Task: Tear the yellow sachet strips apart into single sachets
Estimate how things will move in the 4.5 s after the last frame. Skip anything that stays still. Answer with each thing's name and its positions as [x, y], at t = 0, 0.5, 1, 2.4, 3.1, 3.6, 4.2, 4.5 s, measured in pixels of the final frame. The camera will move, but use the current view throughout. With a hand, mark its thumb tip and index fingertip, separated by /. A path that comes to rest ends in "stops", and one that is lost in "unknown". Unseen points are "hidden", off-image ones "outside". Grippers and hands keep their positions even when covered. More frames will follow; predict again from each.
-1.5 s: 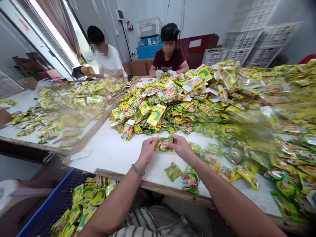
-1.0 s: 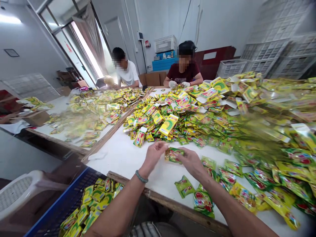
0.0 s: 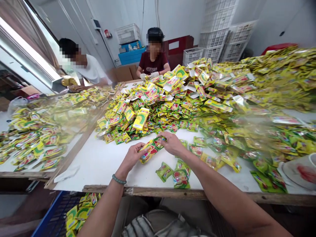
small yellow printed carton: [148, 152] [146, 152] [147, 153] [145, 154] [145, 153] [144, 156] stops
left hand: [150, 148]/[149, 148] [151, 148]/[150, 145] [152, 150]/[151, 145] [148, 147]/[147, 144] [148, 146]/[144, 139] [145, 145]/[140, 141] stops
right hand: [158, 140]/[156, 138] [156, 140]/[155, 135] [155, 137]/[158, 137] [149, 146]/[149, 146] [148, 145]/[149, 146] [148, 144]/[145, 145] [148, 147]/[143, 143] [147, 146]/[142, 145]

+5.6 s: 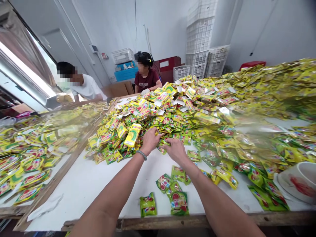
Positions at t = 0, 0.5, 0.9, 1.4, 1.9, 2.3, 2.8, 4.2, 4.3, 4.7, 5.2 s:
small stack of yellow and green sachets: [161, 140] [157, 147] [147, 163] [144, 155] [145, 157] [145, 158] [143, 156] [146, 158] stops
left hand: [162, 134]/[160, 133] [152, 143]/[150, 144] [145, 159]/[143, 157] [148, 155]/[148, 155] [147, 158]/[145, 157] [145, 156]/[145, 156] [144, 156]/[142, 156] [145, 154]/[143, 155] [144, 154]/[144, 155] [146, 156]/[144, 157] [143, 154]/[146, 155]
right hand: [162, 144]/[164, 147] [162, 146]/[163, 150] [151, 157]/[150, 159] [149, 153]/[154, 159] [147, 154]/[152, 157] [152, 157]/[148, 161] [150, 156]/[147, 158] [149, 154]/[157, 159] [148, 155]/[157, 159] [147, 156]/[156, 158] [150, 150]/[157, 155]

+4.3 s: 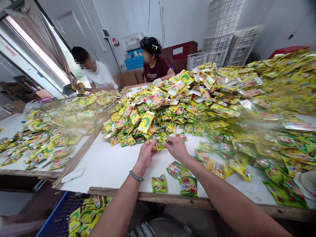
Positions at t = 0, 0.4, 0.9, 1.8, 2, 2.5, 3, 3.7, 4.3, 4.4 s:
small yellow printed carton: [146, 122] [146, 122] [146, 122] [146, 122] [146, 122] [146, 122] [150, 118] [157, 149] [160, 154] [162, 155]
small stack of yellow and green sachets: [158, 145] [159, 145] [160, 144] [159, 144] [160, 145] [161, 147] [167, 139] [171, 137] [167, 138] [168, 139]
left hand: [158, 140]/[157, 141] [160, 142]/[157, 143] [157, 140]/[158, 142] [157, 139]/[158, 142] [158, 141]/[158, 144] [160, 143]/[159, 144] [155, 125]/[146, 116] [165, 148]/[161, 143] [169, 154]/[166, 148] [169, 154]/[167, 149]
right hand: [161, 141]/[169, 147] [161, 142]/[168, 145] [164, 137]/[170, 142] [162, 140]/[166, 144] [161, 141]/[167, 144] [159, 143]/[160, 145] [165, 137]/[165, 138] [170, 135]/[168, 135] [166, 138]/[167, 135] [166, 137]/[169, 136]

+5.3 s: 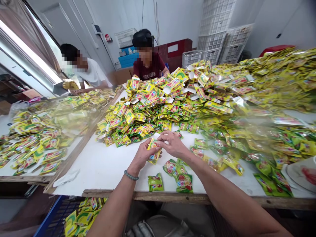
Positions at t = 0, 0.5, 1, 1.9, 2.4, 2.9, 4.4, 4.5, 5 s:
small yellow printed carton: [155, 150] [152, 144] [154, 149] [152, 153] [127, 162] hidden hidden hidden hidden
small stack of yellow sachets: hidden hidden hidden hidden hidden [151, 146] [156, 145] [157, 145] [157, 138]
left hand: [161, 148]/[158, 144] [157, 142]/[148, 134] [158, 144]/[149, 137] [152, 141]/[151, 137] [133, 157]/[131, 149] [109, 173]/[107, 170] [153, 146]/[154, 144] [155, 145]/[155, 144] [142, 118]/[135, 118]
right hand: [157, 142]/[156, 144] [158, 138]/[158, 139] [157, 138]/[156, 142] [154, 143]/[150, 140] [170, 128]/[168, 123] [158, 147]/[153, 144] [158, 142]/[163, 144] [158, 142]/[163, 144] [155, 143]/[158, 146]

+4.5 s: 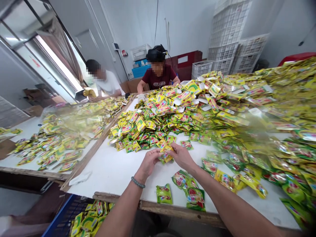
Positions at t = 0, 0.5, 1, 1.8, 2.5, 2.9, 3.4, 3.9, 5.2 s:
small stack of yellow sachets: [166, 153] [166, 146] [167, 146] [169, 147] [165, 147] hidden hidden hidden hidden
small yellow printed carton: [141, 124] [142, 120] [142, 133] [162, 161] [160, 161] [157, 151] [160, 158] [161, 162] [156, 163]
left hand: [164, 154]/[165, 152] [152, 125]/[145, 125] [141, 132]/[137, 131] [162, 156]/[160, 153] [164, 156]/[162, 153] [156, 147]/[151, 142] [162, 154]/[158, 147] [163, 155]/[158, 148] [158, 152]/[158, 148]
right hand: [167, 150]/[172, 153] [165, 151]/[167, 154] [168, 148]/[173, 152] [170, 150]/[170, 151] [168, 151]/[163, 145] [165, 147]/[165, 142] [163, 152]/[163, 148] [162, 152]/[164, 152] [164, 154]/[160, 154]

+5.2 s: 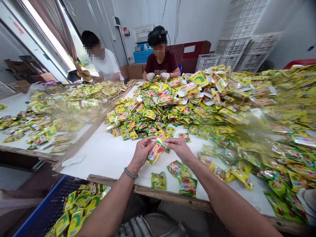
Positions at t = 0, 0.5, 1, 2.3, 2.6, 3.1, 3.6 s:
small yellow printed carton: [156, 152] [143, 156] hidden hidden hidden hidden hidden
small stack of green and yellow sachets: hidden hidden [167, 143] [169, 144] [169, 136] [171, 134] [167, 138]
left hand: [158, 142]/[158, 138] [147, 148]/[144, 141] unknown
right hand: [164, 144]/[159, 144] [164, 140]/[161, 139] [165, 150]/[167, 146] [170, 145]/[169, 144] [171, 139]/[175, 141] [173, 133]/[176, 136] [168, 136]/[171, 139]

